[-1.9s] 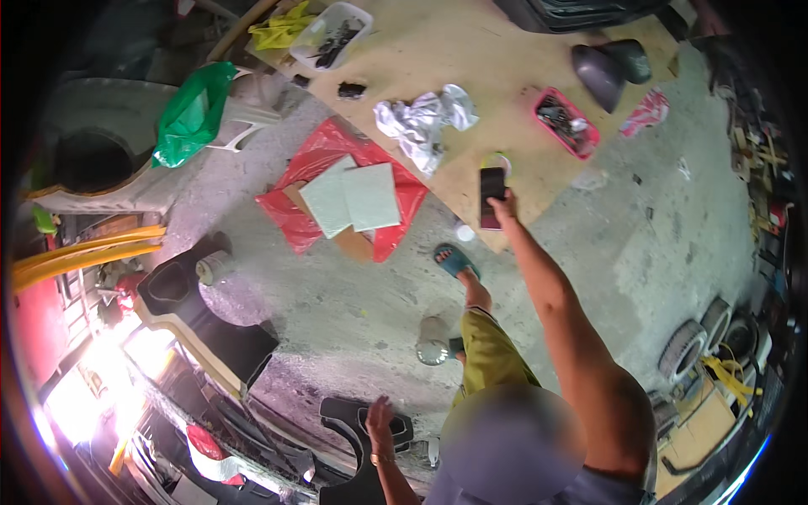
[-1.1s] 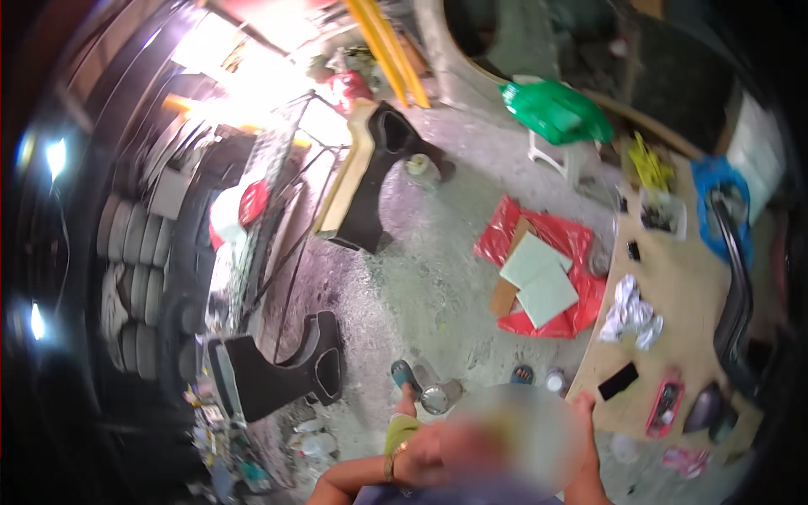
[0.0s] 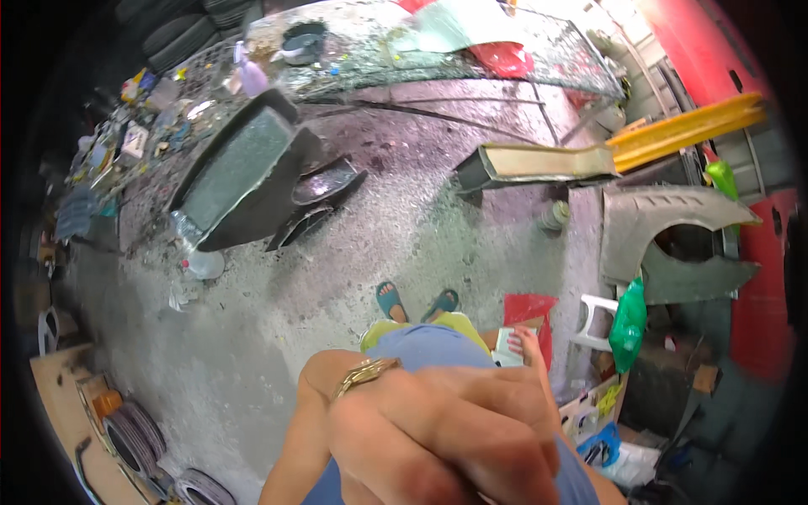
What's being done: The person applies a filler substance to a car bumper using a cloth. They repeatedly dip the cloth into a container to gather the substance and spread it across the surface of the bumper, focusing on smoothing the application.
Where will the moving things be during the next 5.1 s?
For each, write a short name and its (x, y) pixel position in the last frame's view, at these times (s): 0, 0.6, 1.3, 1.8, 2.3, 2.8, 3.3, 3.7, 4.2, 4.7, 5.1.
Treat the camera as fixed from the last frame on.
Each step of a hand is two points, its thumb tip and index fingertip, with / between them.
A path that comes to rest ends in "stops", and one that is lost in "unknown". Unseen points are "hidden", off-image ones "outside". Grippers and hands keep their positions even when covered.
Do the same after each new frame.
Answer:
left hand: outside (665, 319)/(646, 373) (340, 273)/(346, 250) (410, 351)/(416, 338) (297, 353)/(299, 344) (314, 316)/(315, 308) (319, 313)/(321, 309) (360, 284)/(362, 281) (414, 227)/(407, 228) (510, 278)/(510, 270) (506, 290)/(514, 282)
right hand: (517, 331)/(515, 328) (482, 406)/(482, 404) (464, 425)/(460, 424) (456, 441)/(455, 439) (446, 436)/(447, 433) (392, 443)/(389, 444) (451, 420)/(452, 416) (422, 426)/(417, 426) (484, 358)/(484, 355) (441, 400)/(438, 400) (479, 353)/(476, 350)

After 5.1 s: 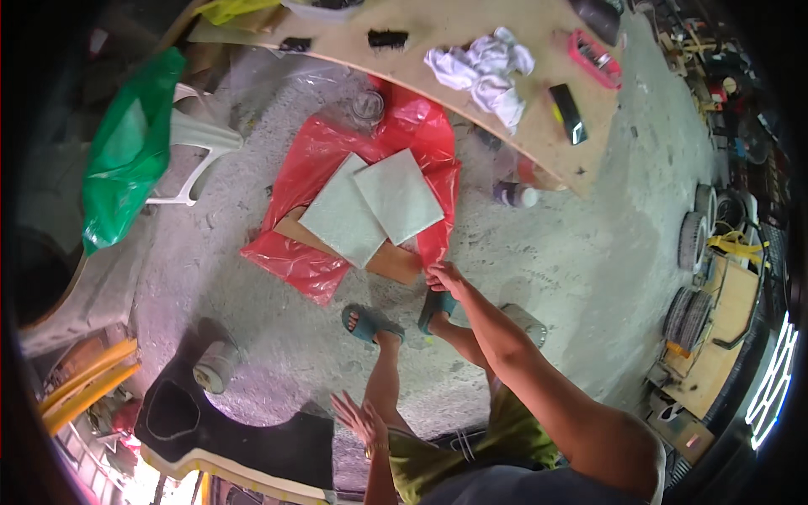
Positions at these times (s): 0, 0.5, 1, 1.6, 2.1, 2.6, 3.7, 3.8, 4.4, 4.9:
white square fiberglass sheet: (398, 196) (398, 189) (339, 218) (360, 244) stops
beige cloth: (207, 376) (207, 376) (207, 376) (207, 376) (207, 376) (207, 376) (206, 379) (199, 383) (179, 379) (193, 390)
round metal can lid: hidden hidden hidden (208, 374) (208, 374) (208, 374) (226, 356) (231, 355) (269, 400) (272, 380)
left hand: (367, 401)/(342, 391) (358, 408)/(338, 396) (361, 402)/(342, 390) (381, 374)/(361, 370) (218, 503)/(207, 468) (253, 440)/(256, 428) (240, 367)/(243, 368) (247, 368)/(250, 368) (272, 398)/(272, 401) (205, 384)/(208, 379)
right hand: (427, 268)/(426, 269) (404, 217)/(403, 217) (344, 241)/(348, 237) (417, 309)/(420, 297) (218, 430)/(206, 406) (193, 377)/(194, 373) (209, 367)/(213, 369) (201, 373)/(208, 376) (178, 373)/(184, 370) (187, 380)/(195, 379)

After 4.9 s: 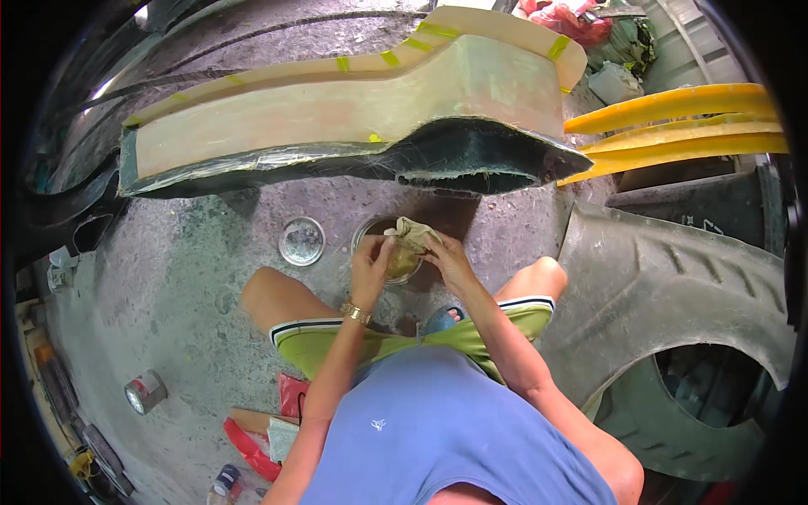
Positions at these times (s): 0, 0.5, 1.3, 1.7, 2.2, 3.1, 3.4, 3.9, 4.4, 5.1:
beige cloth: (412, 235) (412, 238) (399, 245) (411, 245) (410, 226) (386, 244) (376, 263) (382, 257) (476, 246) (518, 167)
left hand: (391, 240)/(389, 241) (383, 240)/(381, 240) (382, 244)/(379, 239) (371, 249)/(361, 236) (405, 243)/(395, 228) (353, 262)/(352, 248) (353, 260)/(351, 249) (346, 259)/(346, 250) (347, 219)/(357, 194) (543, 69)/(487, 51)
right hand: (429, 236)/(416, 231) (445, 226)/(433, 225) (412, 257)/(414, 237) (423, 241)/(421, 239) (412, 233)/(410, 221) (376, 242)/(381, 241) (373, 266)/(371, 264) (389, 258)/(376, 254) (486, 256)/(469, 235) (516, 169)/(513, 162)

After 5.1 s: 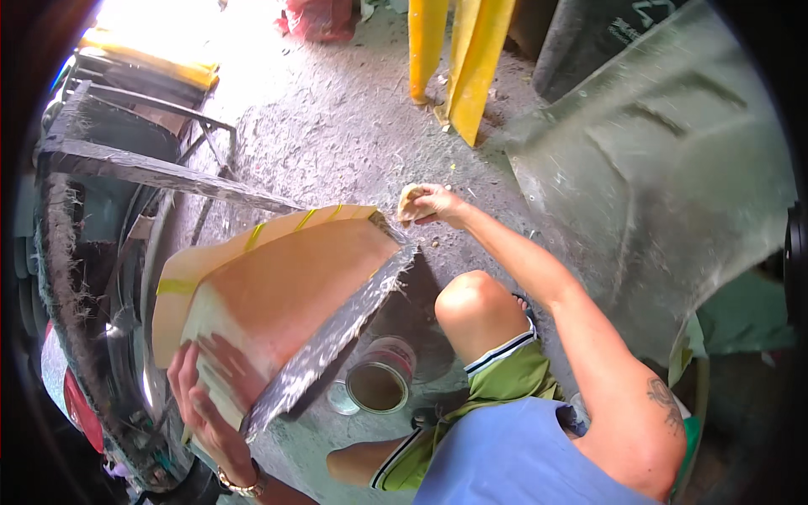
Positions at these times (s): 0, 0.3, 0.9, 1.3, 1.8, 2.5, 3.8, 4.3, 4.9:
beige cloth: (410, 202) (388, 221) (383, 221) (381, 228) (382, 223) (383, 222) (406, 251) (400, 270) (326, 387)
left hand: (191, 391)/(194, 348) (195, 402)/(208, 364) (206, 401)/(213, 366) (207, 409)/(215, 368) (210, 406)/(216, 367) (211, 408)/(215, 370) (208, 419)/(211, 374) (214, 410)/(213, 366) (212, 406)/(200, 351)
right hand: (414, 203)/(407, 195) (394, 220)/(384, 214) (389, 220)/(385, 217) (386, 229)/(381, 225) (386, 224)/(384, 218) (389, 224)/(385, 219) (418, 251)/(404, 249) (414, 271)/(396, 269) (359, 368)/(314, 379)

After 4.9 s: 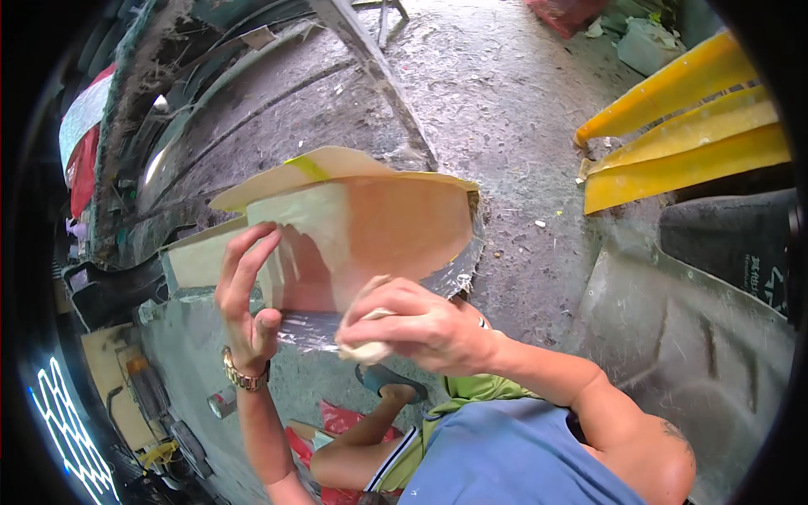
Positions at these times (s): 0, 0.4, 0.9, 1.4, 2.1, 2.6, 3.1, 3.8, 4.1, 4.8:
beige cloth: (369, 338) (479, 243) (475, 227) (456, 215) (463, 204) (457, 199) (403, 201) (463, 207) (361, 243) (355, 297)
left hand: (277, 321)/(271, 233) (273, 322)/(278, 235) (278, 332)/(275, 248) (260, 335)/(263, 263) (262, 338)/(267, 268) (277, 341)/(276, 267) (289, 340)/(281, 267) stops
right hand: (403, 339)/(369, 330) (482, 249)/(474, 239) (476, 234)/(472, 228) (463, 227)/(456, 211) (465, 208)/(464, 198) (464, 210)/(459, 193) (415, 223)/(406, 200) (468, 214)/(466, 206) (388, 255)/(374, 249) (389, 300)/(364, 289)

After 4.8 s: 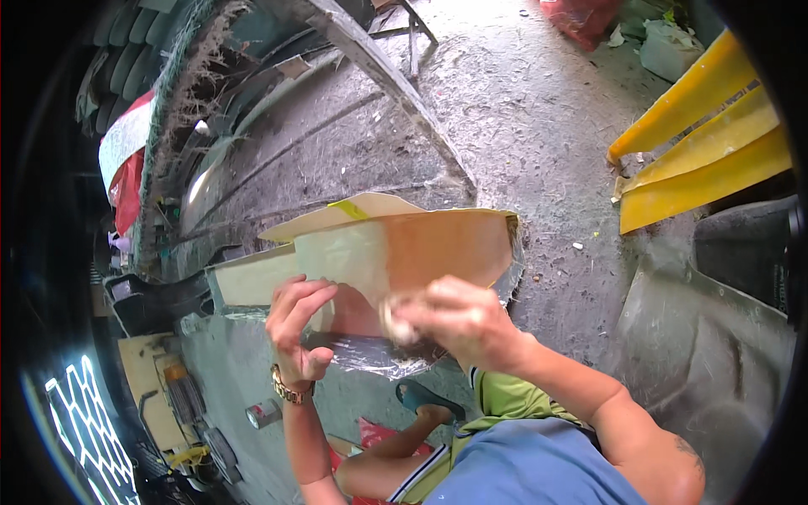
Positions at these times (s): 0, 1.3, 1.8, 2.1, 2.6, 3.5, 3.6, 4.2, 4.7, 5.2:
beige cloth: (400, 321) (518, 247) (512, 264) (522, 254) (516, 253) (517, 262) (520, 258) (496, 287) (320, 316) (317, 329)
left hand: (337, 356)/(329, 289) (306, 381)/(309, 306) (323, 340)/(322, 306) (304, 379)/(310, 301) (306, 378)/(312, 300) (312, 374)/(317, 296) (311, 380)/(314, 301) (337, 376)/(328, 290) (223, 361)/(237, 276) (219, 366)/(205, 299)
right hand: (431, 324)/(408, 314) (523, 253)/(520, 250) (520, 267)/(510, 260) (524, 259)/(520, 257) (519, 255)/(515, 251) (518, 263)/(515, 262) (521, 261)/(514, 261) (514, 295)/(497, 283) (359, 319)/(333, 314) (341, 323)/(315, 322)

